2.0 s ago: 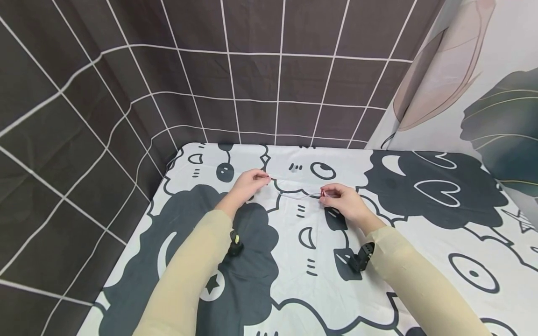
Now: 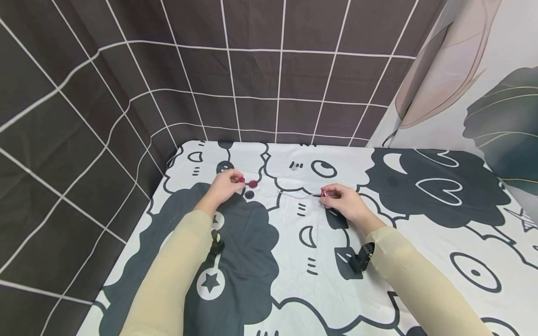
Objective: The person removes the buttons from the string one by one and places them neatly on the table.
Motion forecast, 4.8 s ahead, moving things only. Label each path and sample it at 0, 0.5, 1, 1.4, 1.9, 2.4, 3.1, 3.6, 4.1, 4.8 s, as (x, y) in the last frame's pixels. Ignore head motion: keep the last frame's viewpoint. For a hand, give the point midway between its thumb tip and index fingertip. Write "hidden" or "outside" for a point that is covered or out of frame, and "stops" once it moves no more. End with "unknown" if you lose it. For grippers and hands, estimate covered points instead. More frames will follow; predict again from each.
red button: (241, 179) (240, 185) (237, 187) (237, 190) hidden hidden hidden hidden (238, 193) (238, 193)
left hand: (246, 180) (246, 188) (243, 190) (243, 192) (246, 186) (253, 182) (270, 182) (280, 184) (294, 186) (306, 189)

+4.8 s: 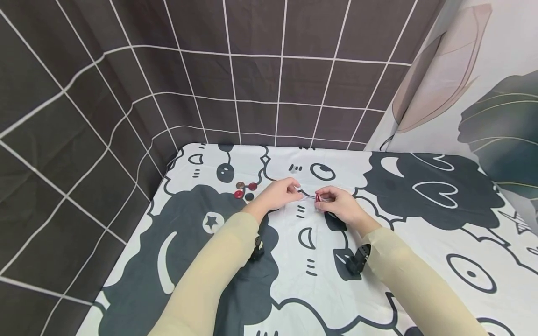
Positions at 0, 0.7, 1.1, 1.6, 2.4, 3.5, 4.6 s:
red button: (318, 197) (316, 197) (316, 197) (315, 196) (314, 195) (297, 188) (279, 189)
left hand: (306, 191) (314, 192) (315, 194) (318, 194) (318, 196) (301, 190) (284, 190)

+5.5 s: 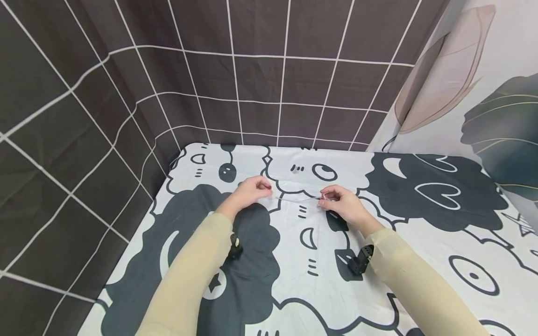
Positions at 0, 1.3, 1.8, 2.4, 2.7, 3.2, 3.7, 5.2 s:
red button: (270, 190) (256, 191) (252, 195) (248, 198) (242, 198) (238, 199) (238, 200) hidden
left hand: (274, 190) (261, 194) (257, 197) (253, 201) (247, 201) (241, 203) (241, 203) (277, 191)

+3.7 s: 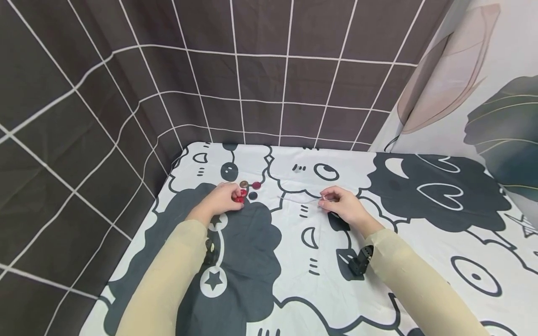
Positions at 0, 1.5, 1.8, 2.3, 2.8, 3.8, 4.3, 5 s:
thin white string: (305, 202) (306, 202) (307, 202) (306, 202) (306, 202) (308, 202) (313, 201) (317, 199)
left hand: (243, 202) (279, 191) (283, 191) (289, 192) (295, 193) (309, 195) (318, 196) (323, 197)

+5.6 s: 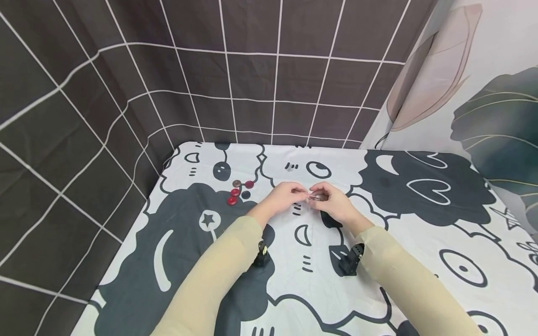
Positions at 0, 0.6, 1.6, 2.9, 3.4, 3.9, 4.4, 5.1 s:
small pale pink button: (308, 195) (306, 195) (300, 192) (288, 190) (281, 190) (278, 191) (273, 190) (259, 187)
thin white string: (311, 196) (311, 195) (309, 194) (306, 193) (303, 193) (303, 192) (301, 192) (301, 199)
left hand: (313, 195) (310, 195) (304, 193) (292, 192) (284, 190) (281, 190) (275, 189) (262, 186)
right hand: (313, 197) (316, 196) (319, 196) (325, 195) stops

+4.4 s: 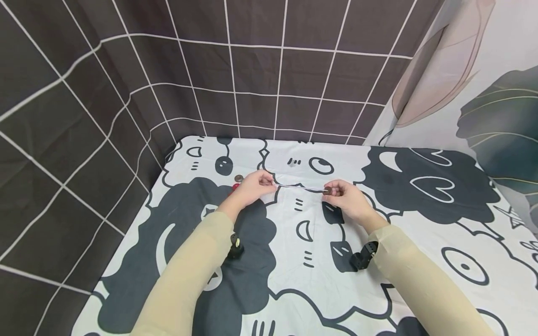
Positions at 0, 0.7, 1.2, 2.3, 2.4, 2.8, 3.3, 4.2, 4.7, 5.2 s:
small pale pink button: (276, 186) (261, 183) (254, 183) hidden hidden hidden hidden hidden hidden hidden
left hand: (278, 185) (265, 182) (257, 182) (250, 198) (250, 199) (249, 200) (252, 195) (270, 185) (277, 185) (281, 186)

